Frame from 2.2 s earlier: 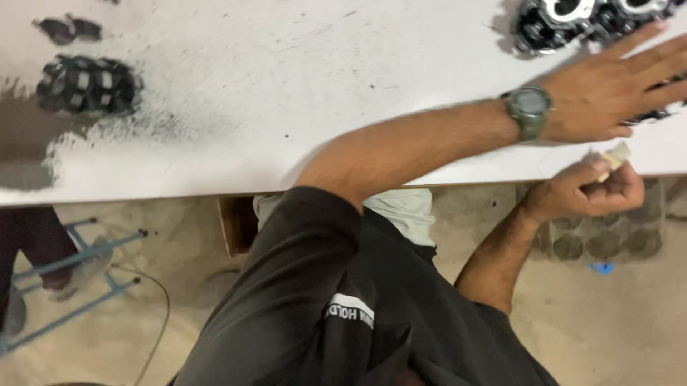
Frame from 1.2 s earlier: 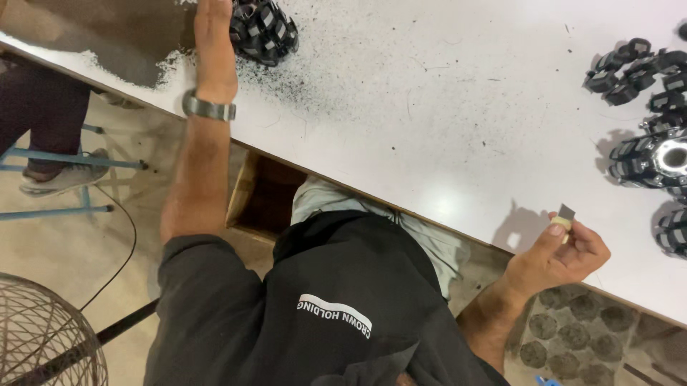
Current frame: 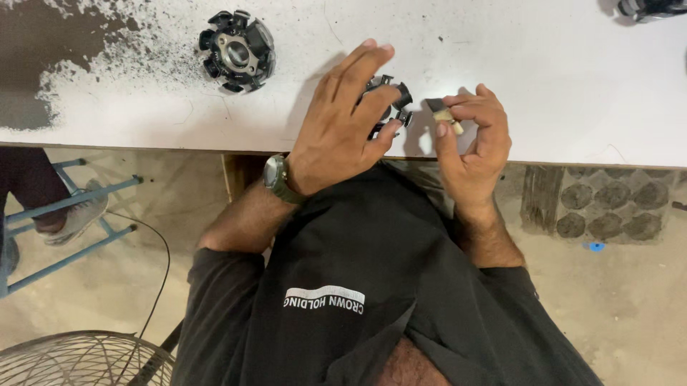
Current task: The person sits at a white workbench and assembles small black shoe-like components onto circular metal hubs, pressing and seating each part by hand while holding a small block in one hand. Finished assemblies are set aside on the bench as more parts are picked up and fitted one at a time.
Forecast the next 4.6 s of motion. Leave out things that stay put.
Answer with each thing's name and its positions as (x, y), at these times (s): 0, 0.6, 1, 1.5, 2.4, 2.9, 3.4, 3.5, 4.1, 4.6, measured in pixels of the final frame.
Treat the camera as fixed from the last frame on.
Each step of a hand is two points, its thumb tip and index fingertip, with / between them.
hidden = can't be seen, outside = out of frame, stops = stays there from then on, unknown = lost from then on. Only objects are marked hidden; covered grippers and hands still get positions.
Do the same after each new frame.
small blade with taped handle: (443, 114) (417, 121) (414, 121) (415, 120) (421, 107) (420, 110) (421, 115) (412, 124) (408, 131) (407, 131)
black stator with metal hub: (382, 107) (387, 106) (387, 107) (387, 107) (386, 106) (384, 105) (386, 116) (389, 120) stops
left hand: (395, 126)/(390, 88) (384, 109)/(384, 98) (391, 113)/(387, 103) (386, 107)/(384, 94) (377, 104)/(368, 88) (376, 98)/(375, 80) (379, 104)/(384, 85) (378, 104)/(381, 88) (373, 116)/(375, 103) (369, 121)/(373, 106)
right hand: (443, 121)/(456, 111) (409, 123)/(416, 111) (408, 120)/(414, 110) (409, 120)/(416, 112) (420, 108)/(430, 101) (413, 109)/(420, 100) (414, 113)/(419, 107) (408, 121)/(414, 117) (404, 127)/(410, 124) (403, 127)/(407, 123)

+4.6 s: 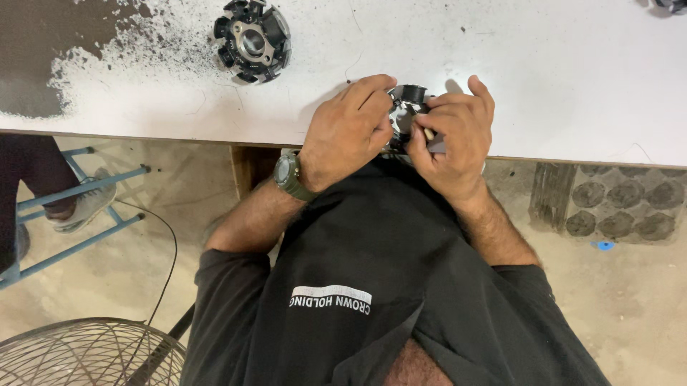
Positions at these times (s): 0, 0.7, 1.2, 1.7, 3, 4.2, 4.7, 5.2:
small blade with taped handle: (421, 129) (422, 120) (574, 51) (461, 118) (425, 120) (428, 119) (436, 110) (435, 110)
black stator with metal hub: (404, 119) (415, 115) (573, 23) (584, 15) stops
black stator with metal hub: (252, 41) (252, 41) (302, 65) (397, 106) (399, 108) stops
left hand: (383, 118)/(387, 102) (371, 106)/(364, 85) (340, 92)/outside (410, 124)/(413, 90) (402, 120)/(397, 111) (389, 110)/(382, 104) (399, 106)/(391, 88) (392, 104)/(394, 88)
right hand: (416, 124)/(422, 121) (423, 119)/(428, 114) (555, 62)/(578, 57) (456, 125)/(474, 119) (420, 118)/(427, 110) (426, 120)/(433, 113) (431, 111)/(441, 104) (430, 111)/(438, 105)

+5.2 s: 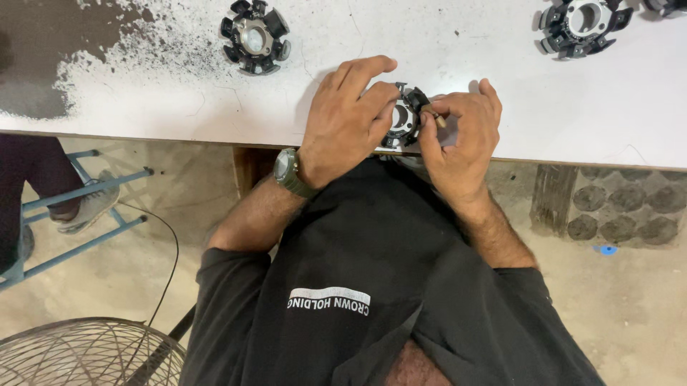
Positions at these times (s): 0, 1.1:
small blade with taped handle: (434, 115) (420, 136)
left hand: (391, 108)/(393, 93) (391, 120)/(390, 109)
right hand: (429, 116)/(436, 109) (417, 131)/(424, 128)

